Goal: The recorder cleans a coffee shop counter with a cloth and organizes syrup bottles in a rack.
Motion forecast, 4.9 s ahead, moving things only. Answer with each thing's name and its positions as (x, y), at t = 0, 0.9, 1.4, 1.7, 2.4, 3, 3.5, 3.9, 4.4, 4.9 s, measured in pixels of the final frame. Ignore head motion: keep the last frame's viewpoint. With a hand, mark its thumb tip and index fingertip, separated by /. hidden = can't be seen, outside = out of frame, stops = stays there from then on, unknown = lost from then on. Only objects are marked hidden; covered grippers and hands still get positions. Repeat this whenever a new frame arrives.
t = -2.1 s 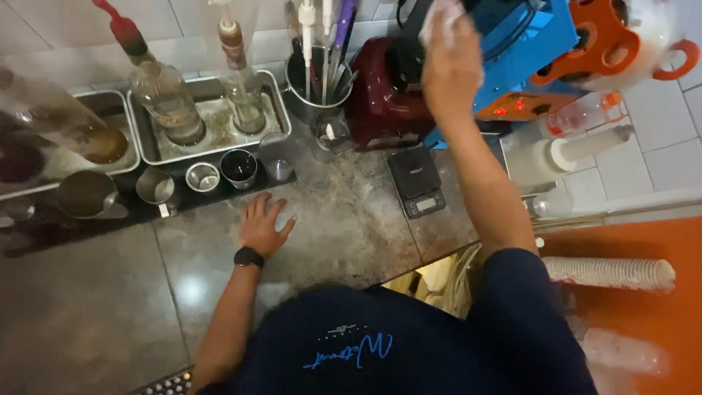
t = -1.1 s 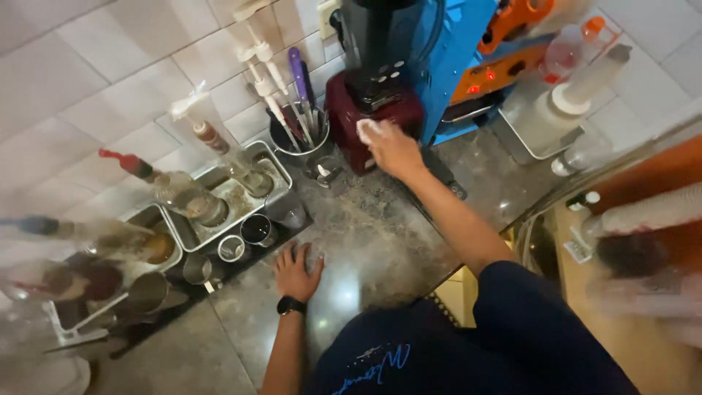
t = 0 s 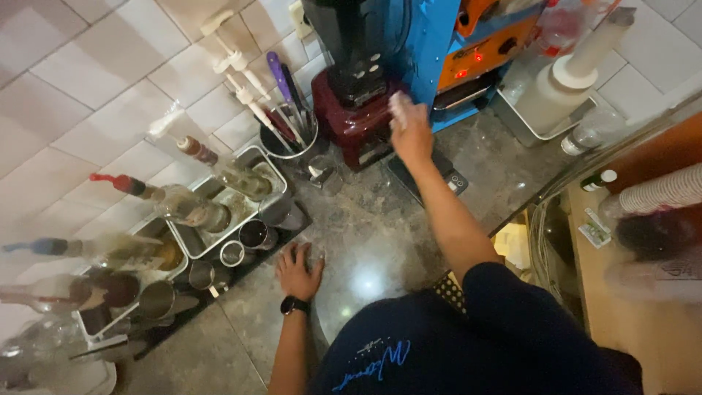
white cleaning cloth: (399, 106) (367, 126) (389, 133) (461, 17) (439, 56) (438, 92) (483, 72) (489, 56) (482, 55) (499, 39)
left hand: (324, 259)/(309, 245) (326, 258)/(310, 244) (323, 257)/(307, 242) (324, 257)/(309, 243) (326, 255)/(311, 242) (327, 258)/(313, 245) (321, 257)/(306, 243) (317, 261)/(302, 245) (378, 233)/(362, 218) (381, 238)/(363, 225)
right hand: (391, 126)/(388, 101) (370, 142)/(365, 114) (394, 140)/(389, 115) (449, 41)/outside (443, 74)/(441, 44) (440, 100)/(434, 85) (471, 81)/(479, 53) (487, 66)/(494, 43) (487, 72)/(484, 50) (488, 57)/(486, 42)

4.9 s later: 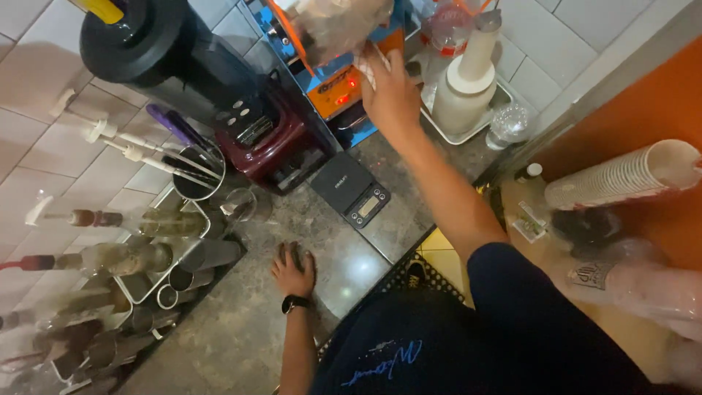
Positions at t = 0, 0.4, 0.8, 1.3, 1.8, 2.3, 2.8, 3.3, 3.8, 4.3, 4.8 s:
white cleaning cloth: (369, 63) (379, 80) (371, 91) (393, 77) (373, 87) (345, 112) (370, 97) (368, 105) (403, 98) (407, 91) (407, 109)
right hand: (361, 84)/(354, 69) (378, 92)/(370, 78) (365, 105)/(368, 76) (380, 85)/(390, 61) (361, 96)/(370, 73) (342, 116)/(352, 95) (363, 104)/(369, 83) (369, 116)/(368, 94) (397, 100)/(407, 82) (402, 89)/(407, 74) (404, 106)/(408, 94)

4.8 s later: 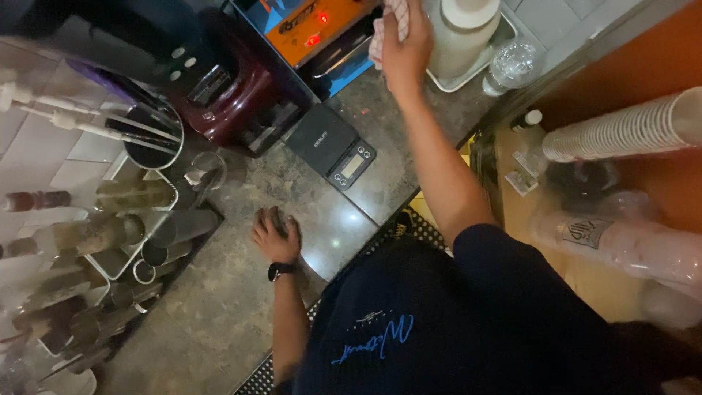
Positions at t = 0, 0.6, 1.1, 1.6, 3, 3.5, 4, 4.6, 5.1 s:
white cleaning cloth: (387, 29) (319, 70) (315, 84) (364, 88) hidden (359, 99) (407, 86) (412, 135) (440, 98)
left hand: (290, 219)/(275, 207) (290, 218)/(274, 207) (294, 214)/(275, 205) (291, 213)/(273, 204) (295, 212)/(279, 201) (297, 210)/(280, 202) (296, 210)/(280, 201) (297, 215)/(280, 207) (303, 207)/(286, 198)
right hand: (383, 24)/(387, 7) (323, 67)/(319, 37) (309, 82)/(303, 57) (358, 83)/(361, 64) unknown

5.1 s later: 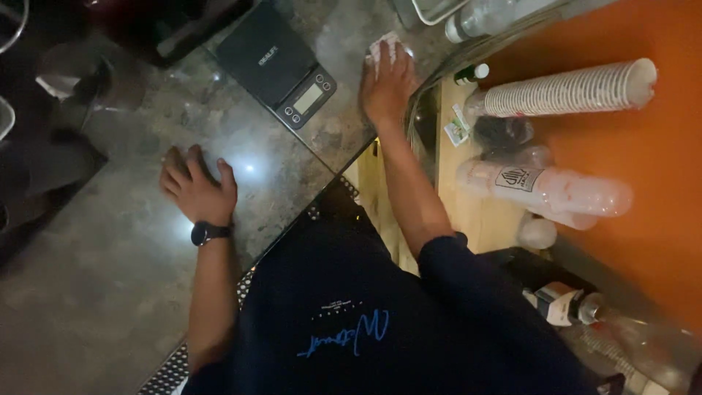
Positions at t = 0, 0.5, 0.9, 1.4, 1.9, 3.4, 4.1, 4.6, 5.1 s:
white cleaning cloth: (386, 48) (366, 64) (363, 36) (255, 183) (85, 153) (200, 172) (272, 96) (255, 140) (213, 196)
left hand: (221, 160)/(196, 146) (224, 160)/(198, 145) (213, 165)/(186, 151) (203, 183)/(178, 171) (103, 226)/(56, 231) (54, 252)/(28, 249) (95, 198)/(63, 194) (123, 194)/(87, 192) (121, 200)/(97, 197)
right hand: (367, 64)/(383, 43) (359, 70)/(375, 44) (354, 53)/(361, 27) (263, 198)/(237, 181) (100, 172)/(64, 154) (208, 190)/(187, 172) (267, 114)/(260, 90) (259, 150)/(242, 127) (227, 204)/(199, 194)

